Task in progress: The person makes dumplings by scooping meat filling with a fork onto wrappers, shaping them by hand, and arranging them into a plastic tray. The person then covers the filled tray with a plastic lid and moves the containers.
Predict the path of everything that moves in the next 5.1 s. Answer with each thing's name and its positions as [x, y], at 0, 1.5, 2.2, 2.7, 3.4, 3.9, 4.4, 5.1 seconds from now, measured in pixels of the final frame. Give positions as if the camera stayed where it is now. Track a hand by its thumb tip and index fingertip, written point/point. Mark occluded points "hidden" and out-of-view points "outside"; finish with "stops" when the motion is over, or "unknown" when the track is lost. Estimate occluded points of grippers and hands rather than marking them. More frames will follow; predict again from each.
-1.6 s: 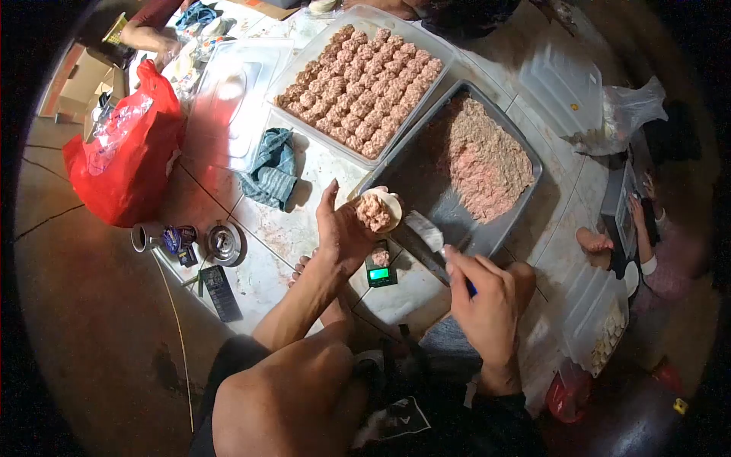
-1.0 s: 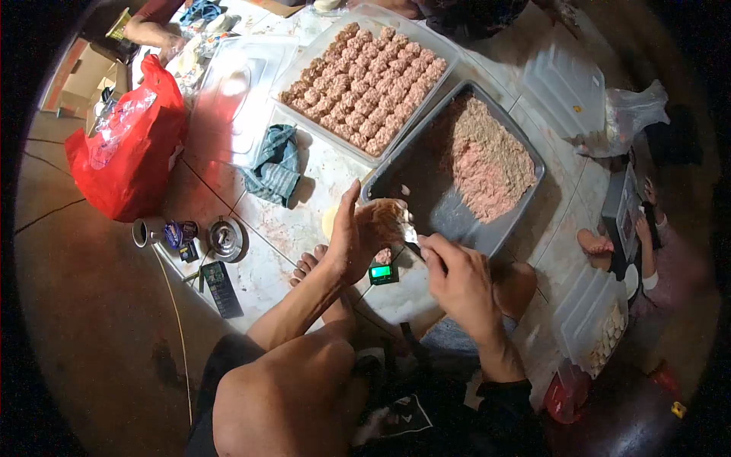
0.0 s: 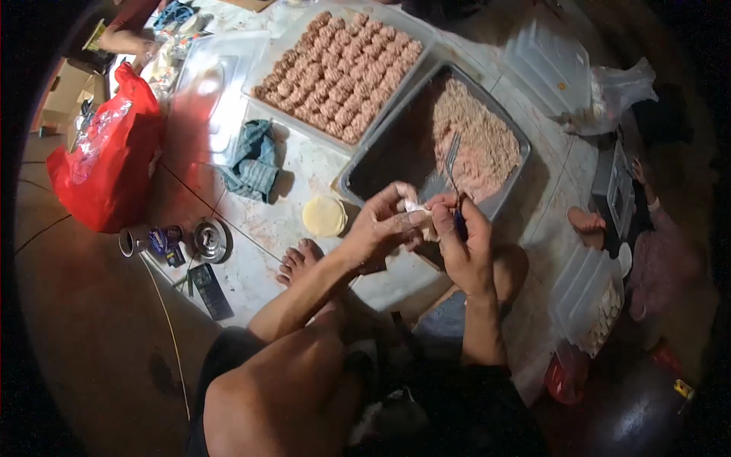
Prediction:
meat dumpling in wrapper: [420, 217] [386, 212] [365, 211] [371, 191] [371, 187] [380, 208] [294, 204] [270, 202]
blue-handled fork: [455, 186] [428, 238] [430, 245] [470, 221] [473, 213] [482, 214] [443, 200] [415, 195]
left hand: [417, 213]/[414, 204] [419, 235]/[402, 206] [410, 235]/[388, 214] [408, 224]/[374, 211] [396, 208]/[371, 201] [397, 236]/[378, 208] [344, 206]/[316, 183] [316, 193]/[298, 206]
right hand: [432, 214]/[431, 215] [439, 251]/[431, 243] [439, 261]/[434, 260] [467, 241]/[468, 239] [483, 228]/[482, 229] [493, 230]/[488, 227] [442, 206]/[444, 208] [373, 219]/[368, 199]

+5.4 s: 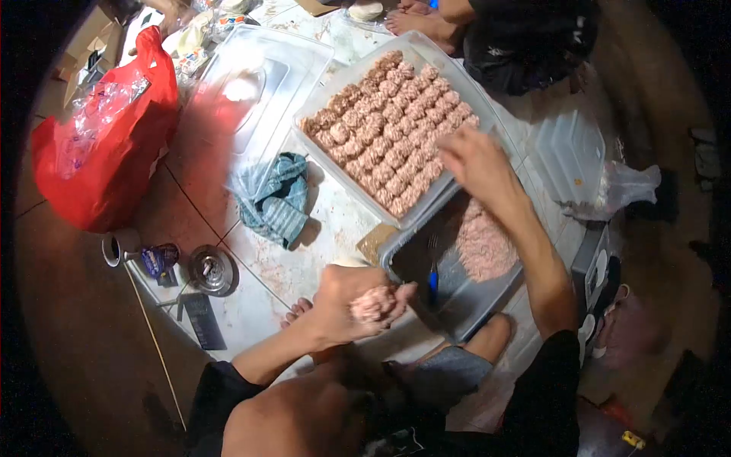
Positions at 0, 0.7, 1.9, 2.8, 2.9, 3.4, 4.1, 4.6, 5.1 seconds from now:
meat dumpling in wrapper: [372, 304] [336, 187] hidden hidden hidden hidden hidden hidden hidden
clear plastic lid: [247, 107] [247, 107] [236, 118] [216, 220] [221, 226] [335, 172] [420, 127] [416, 118] [397, 115]
left hand: [405, 297]/[388, 296] [376, 206]/[353, 160] [208, 194]/[210, 188] [259, 313]/[248, 304] [262, 319]/[251, 309] [275, 260]/[291, 264] [334, 142]/[323, 165] [322, 133]/[322, 150] [303, 121]/[299, 119]
right hand: [447, 156]/[444, 145] [412, 46]/[417, 28] [375, 66]/[400, 65] [295, 250]/[295, 225] [301, 254]/[299, 230] [412, 254]/[422, 223] [445, 203]/[457, 184] [430, 193]/[447, 172] [441, 169]/[439, 176]

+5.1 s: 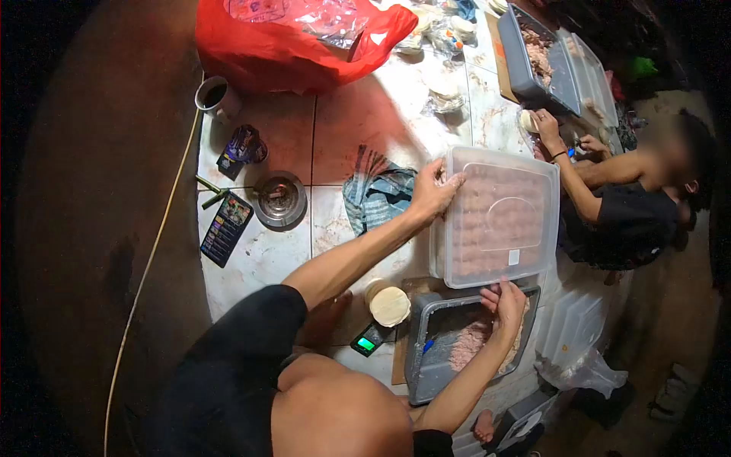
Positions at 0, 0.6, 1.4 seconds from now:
clear plastic lid: [503, 217] [498, 207] [530, 255]
left hand: [463, 172]/[458, 166] [424, 168]/[421, 174] [493, 115]/[477, 110]
right hand: [504, 276]/[497, 279] [504, 272]/[503, 257] [526, 324]/[528, 305]

